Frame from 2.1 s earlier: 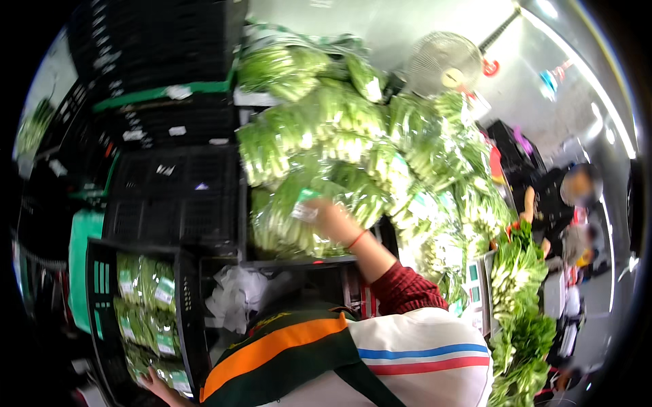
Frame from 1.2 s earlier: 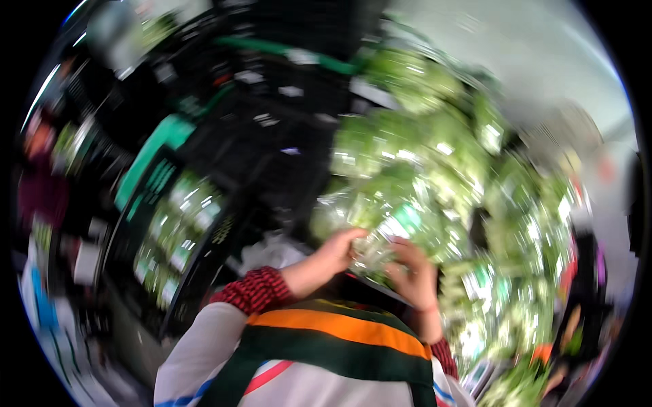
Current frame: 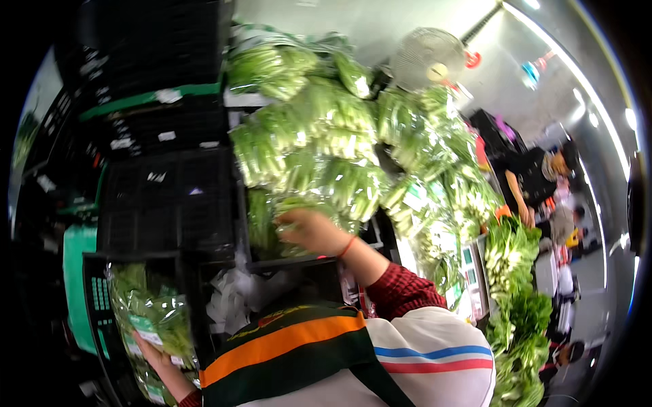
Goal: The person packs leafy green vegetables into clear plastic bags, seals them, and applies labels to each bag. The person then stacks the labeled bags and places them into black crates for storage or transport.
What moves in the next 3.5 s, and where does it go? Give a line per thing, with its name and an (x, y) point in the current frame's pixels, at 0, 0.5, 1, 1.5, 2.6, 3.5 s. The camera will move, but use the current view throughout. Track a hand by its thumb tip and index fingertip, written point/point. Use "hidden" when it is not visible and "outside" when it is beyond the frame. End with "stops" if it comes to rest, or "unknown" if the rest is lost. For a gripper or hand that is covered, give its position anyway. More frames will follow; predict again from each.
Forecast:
labeled bag of greens: (151, 307) (176, 295) hidden hidden hidden hidden
labeled bag of greens: (410, 201) (400, 205) (335, 241) (180, 299) hidden (153, 301)
labeled bag of greens: hidden hidden (441, 238) (443, 236) (336, 235) (156, 355)
labeled bag of greens: (436, 198) (436, 198) (436, 198) (436, 198) (421, 200) (413, 158)
left hand: (133, 329)/(137, 321) (260, 244)/(253, 227) (316, 236)/(310, 225) (169, 333)/(174, 318) (312, 246)/(305, 233) (194, 314)/(167, 308)
right hand: (284, 235)/(279, 219) (410, 185)/(415, 182) (448, 206)/(446, 207) (462, 210)/(460, 208) (437, 186)/(436, 182) (442, 159)/(445, 150)

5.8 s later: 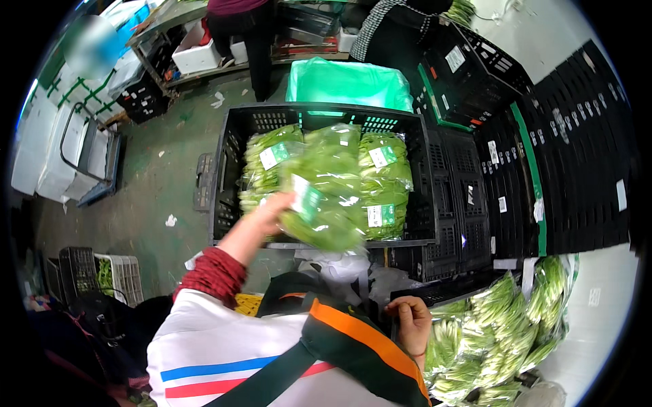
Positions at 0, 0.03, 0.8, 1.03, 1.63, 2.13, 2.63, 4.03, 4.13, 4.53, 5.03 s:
black crate of bagged greens: (322, 175) (322, 175) (340, 177) (331, 173) (311, 162) (316, 150) (275, 136) (206, 187) (214, 186) (221, 193) (213, 183)
labeled bag of greens: (324, 193) (313, 184) (298, 193) hidden hidden hidden hidden hidden hidden hidden hidden
left hand: (295, 195)/(308, 197) (281, 196)/(286, 192) (260, 228)/(239, 200) (244, 202)/(229, 181) (242, 179)/(235, 170) (241, 171)/(235, 167) (233, 157)/(233, 156) (163, 212)/(163, 215) (173, 212)/(170, 210) (180, 220)/(176, 214) (209, 223)/(212, 221)
right hand: (400, 305)/(397, 303) (398, 301)/(395, 300) (368, 234)/(371, 235) (379, 235)/(381, 231) (427, 184)/(434, 184) (424, 181)/(434, 187) (428, 186)/(442, 194) (282, 211)/(284, 213) (284, 211)/(290, 211) (250, 195)/(253, 192) (300, 238)/(301, 243)

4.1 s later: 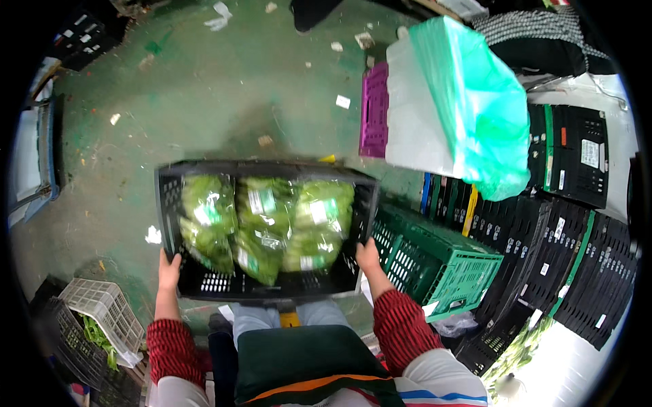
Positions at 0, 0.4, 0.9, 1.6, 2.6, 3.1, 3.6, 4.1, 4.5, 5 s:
black crate of bagged greens: (265, 230) (264, 219) (295, 263) (295, 263) (295, 263) (295, 263) (295, 263) (295, 263) (295, 263) hidden
black folding crate: hidden (524, 259) (524, 259) (529, 257) (512, 270) (487, 286) (486, 290) (487, 300) (482, 294) (503, 298)
left hand: (173, 256)/(163, 248) (187, 262)/(174, 249) (268, 294)/(263, 282) (335, 298)/(329, 293) (351, 309)/(339, 301) (442, 290)/(444, 272) (425, 337)/(416, 338) (433, 320)/(423, 317) (429, 347)/(425, 358) (469, 334)/(495, 313)
right hand: (362, 243)/(369, 242) (336, 244)/(338, 236) (417, 316)/(412, 314) (511, 269)/(519, 267) (500, 287)/(512, 265) (513, 258)/(517, 248) (519, 233)/(523, 228) (513, 266)/(525, 254) (445, 312)/(450, 303) (493, 316)/(506, 299)

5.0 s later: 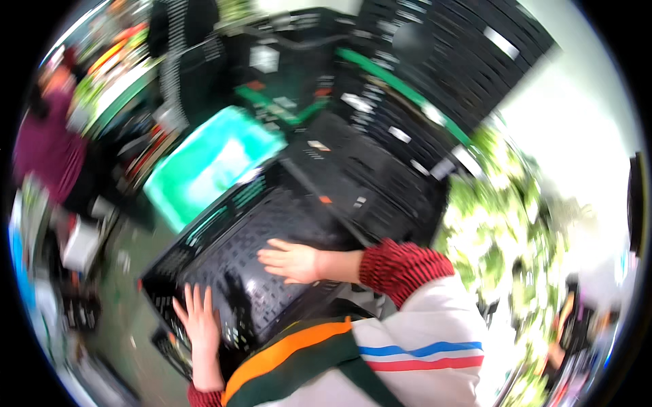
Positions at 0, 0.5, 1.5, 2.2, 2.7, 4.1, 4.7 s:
black folding crate: (255, 265) (263, 246) hidden hidden hidden (294, 233) (294, 233)
yellow printed bag: hidden (483, 406) outside outside (490, 384) (535, 344) (535, 344)
clear bag of bok choy: hidden (529, 192) (529, 192) (529, 192) (529, 192) (529, 192) (507, 201)
left hand: (210, 315)/(202, 295) (218, 291)/(209, 271) (467, 305)/(477, 302) (471, 353)/(481, 354) (489, 326)/(500, 316) (417, 251)/(419, 223) (413, 254)/(406, 235)
right hand: (291, 271)/(275, 255) (370, 265)/(373, 263) outside outside outside (521, 231)/(528, 225) (516, 216)/(514, 214)

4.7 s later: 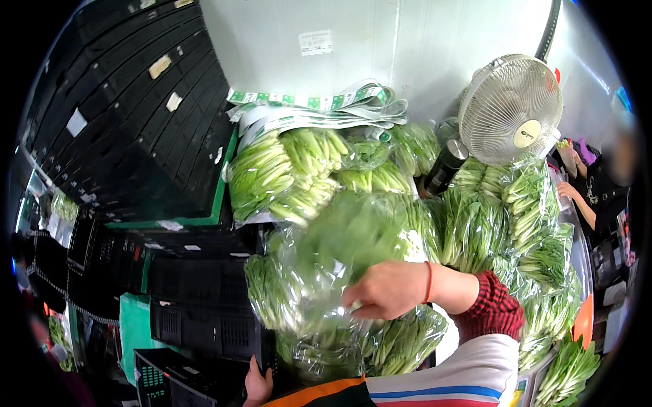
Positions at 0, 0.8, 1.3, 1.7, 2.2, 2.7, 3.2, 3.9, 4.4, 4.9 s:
strip of green and white labels: (301, 101) (354, 111) (341, 347) (289, 326) (298, 315) (181, 406) (311, 401) (401, 381) (405, 404) (402, 403)
clear bag of bok choy: (341, 244) (300, 331) stops
clear bag of bok choy: (494, 292) (494, 292) (494, 292) (494, 292) (494, 292) (494, 292) (494, 292) (486, 293) (490, 350) (490, 350)
left hand: (271, 371)/(253, 355) (272, 367)/(255, 351) (264, 357)/(292, 352) (271, 376)/(279, 355) (263, 388)/(264, 389) (121, 385)/(119, 377) outside/(311, 398) (393, 403)/(397, 397) outside/(413, 404) outside
right hand: (366, 266)/(359, 265) (429, 126)/(427, 111) (302, 396)/(301, 391) (320, 361)/(315, 344) (328, 170)/(327, 176) outside/(289, 397) outside (493, 303)/(502, 296) outside/(418, 402) (503, 358)/(498, 357)

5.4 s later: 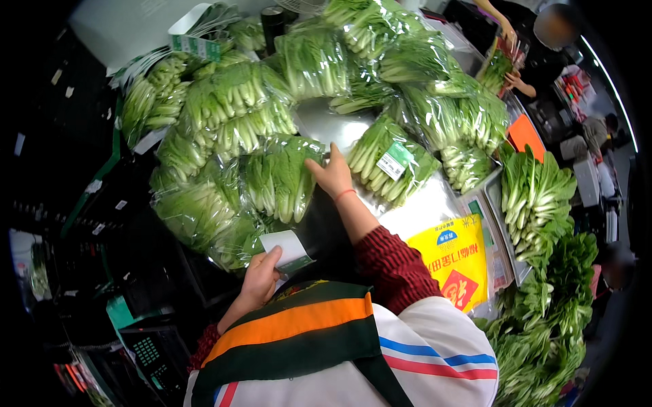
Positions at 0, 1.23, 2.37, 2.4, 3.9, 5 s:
strip of green and white labels: (285, 251) (257, 255) (266, 283) (264, 282) (262, 284) (209, 278)
clear bag of bok choy: (199, 212) (199, 212) (231, 191) (237, 194) (248, 210) hidden
clear bag of bok choy: (282, 178) (302, 171) stops
clear bag of bok choy: (226, 98) (226, 98) (226, 98) (226, 98) (224, 101) (248, 187)
green and white label sticker: hidden (252, 250) (302, 171) stops
left hand: (277, 249)/(291, 252) (245, 245)/(254, 244) (268, 302)/(273, 303) (264, 298)/(270, 300) (258, 307)/(266, 312) (192, 278)/(203, 270)
right hand: (309, 163)/(323, 151) (270, 254)/(263, 244) (246, 196)/(256, 178) (253, 202)/(261, 183) (247, 109)/(241, 104) (299, 88)/(325, 66)

